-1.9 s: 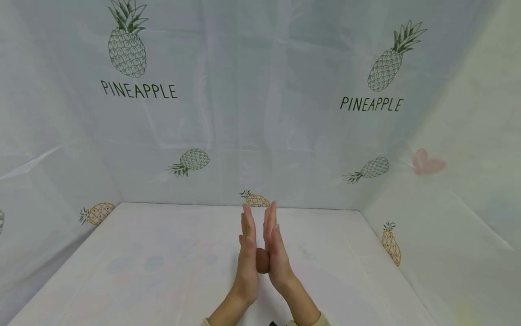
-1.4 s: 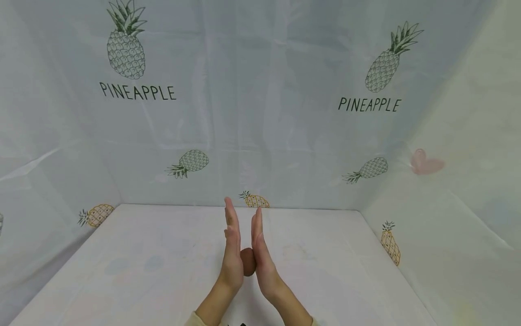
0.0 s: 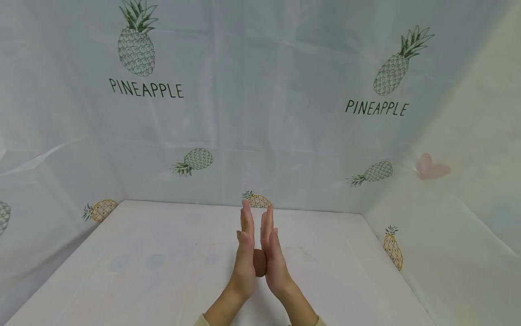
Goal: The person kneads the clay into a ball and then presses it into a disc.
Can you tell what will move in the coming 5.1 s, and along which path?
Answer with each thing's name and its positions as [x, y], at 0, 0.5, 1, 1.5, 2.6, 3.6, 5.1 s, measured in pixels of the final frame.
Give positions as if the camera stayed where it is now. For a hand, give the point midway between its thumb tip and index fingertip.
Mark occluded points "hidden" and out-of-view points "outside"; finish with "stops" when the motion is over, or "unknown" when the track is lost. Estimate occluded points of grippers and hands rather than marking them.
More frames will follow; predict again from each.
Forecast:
left hand: [243, 218] [233, 212] [245, 219] [252, 223] [235, 212] [253, 224] [235, 214]
right hand: [274, 218] [269, 222] [278, 218] [282, 215] [266, 223] [281, 216] [264, 225]

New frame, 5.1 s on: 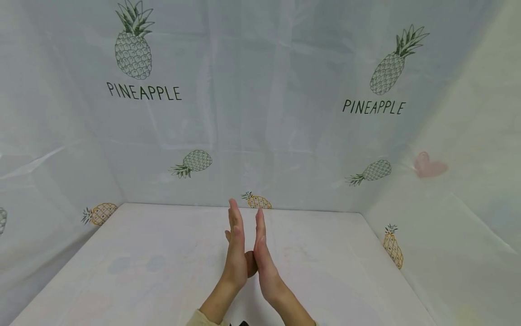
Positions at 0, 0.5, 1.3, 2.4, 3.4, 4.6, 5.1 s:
brown clay ball: [252, 264] [254, 264] [265, 265] [270, 265] [255, 263] [257, 263] [249, 262]
left hand: [233, 214] [237, 216] [252, 224] [257, 227] [235, 217] [240, 219] [229, 213]
right hand: [263, 225] [264, 224] [280, 217] [284, 213] [274, 218] [270, 220] [265, 223]

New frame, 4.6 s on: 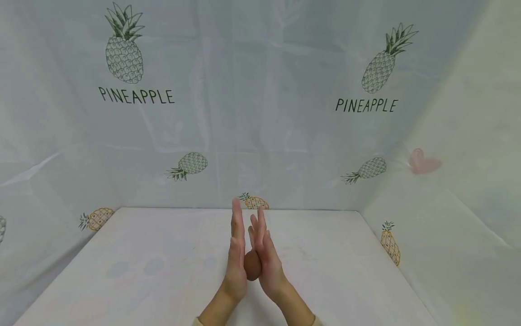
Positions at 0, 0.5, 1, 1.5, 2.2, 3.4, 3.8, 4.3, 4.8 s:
brown clay ball: [252, 264] [244, 263] [260, 265] [267, 266] [255, 264] [248, 263] [259, 265] [267, 266] [264, 265]
left hand: [234, 220] [223, 215] [250, 226] [257, 231] [239, 225] [230, 217] [246, 224] [256, 230] [252, 229]
right hand: [265, 221] [259, 224] [276, 217] [284, 213] [267, 219] [263, 223] [275, 216] [286, 212] [280, 215]

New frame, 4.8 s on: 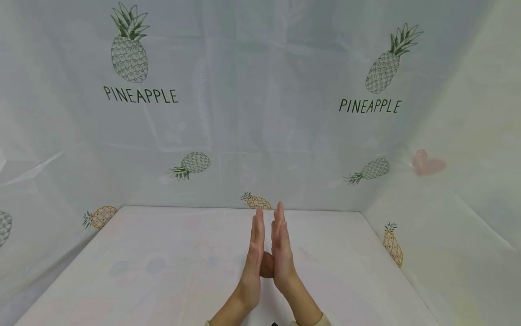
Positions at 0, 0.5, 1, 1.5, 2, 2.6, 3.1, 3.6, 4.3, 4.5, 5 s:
brown clay ball: [267, 264] [254, 264] [252, 262] [269, 266] [261, 266] [250, 264] [257, 263] [267, 264] [256, 264] [251, 263] [259, 263]
left hand: [255, 229] [237, 219] [234, 217] [258, 230] [249, 225] [228, 214] [240, 220] [253, 228] [239, 219] [230, 215] [241, 220]
right hand: [283, 215] [269, 222] [271, 221] [286, 214] [273, 218] [262, 223] [271, 219] [284, 214] [269, 220] [265, 222] [275, 218]

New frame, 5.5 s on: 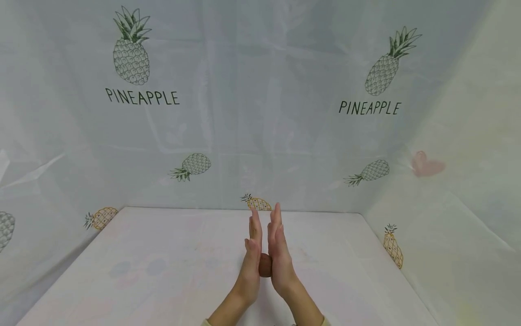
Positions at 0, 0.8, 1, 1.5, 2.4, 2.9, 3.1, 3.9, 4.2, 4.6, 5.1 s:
brown clay ball: [265, 265] [252, 266] [252, 266] [261, 267] [259, 268] [253, 266] [257, 266] [263, 268] [256, 268] [249, 267] [247, 265]
left hand: [251, 227] [234, 218] [233, 217] [246, 223] [245, 222] [234, 219] [240, 221] [250, 225] [240, 220] [228, 215] [229, 215]
right hand: [281, 216] [266, 223] [266, 224] [277, 220] [272, 221] [269, 223] [274, 220] [275, 219] [269, 222] [263, 226] [262, 228]

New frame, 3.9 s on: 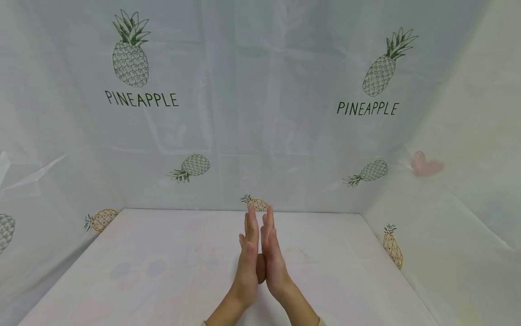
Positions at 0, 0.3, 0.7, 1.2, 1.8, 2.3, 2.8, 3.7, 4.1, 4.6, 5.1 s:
brown clay ball: [261, 268] [255, 268] [248, 267] [246, 265] [265, 266] [268, 265] [260, 266] [255, 264] [265, 265] [256, 264] [246, 264]
left hand: [249, 226] [238, 220] [227, 216] [228, 216] [254, 228] [256, 229] [247, 224] [237, 221] [252, 228] [240, 221] [226, 214]
right hand: [273, 219] [268, 223] [262, 226] [260, 228] [284, 217] [287, 214] [276, 219] [273, 221] [283, 215] [268, 221] [260, 225]

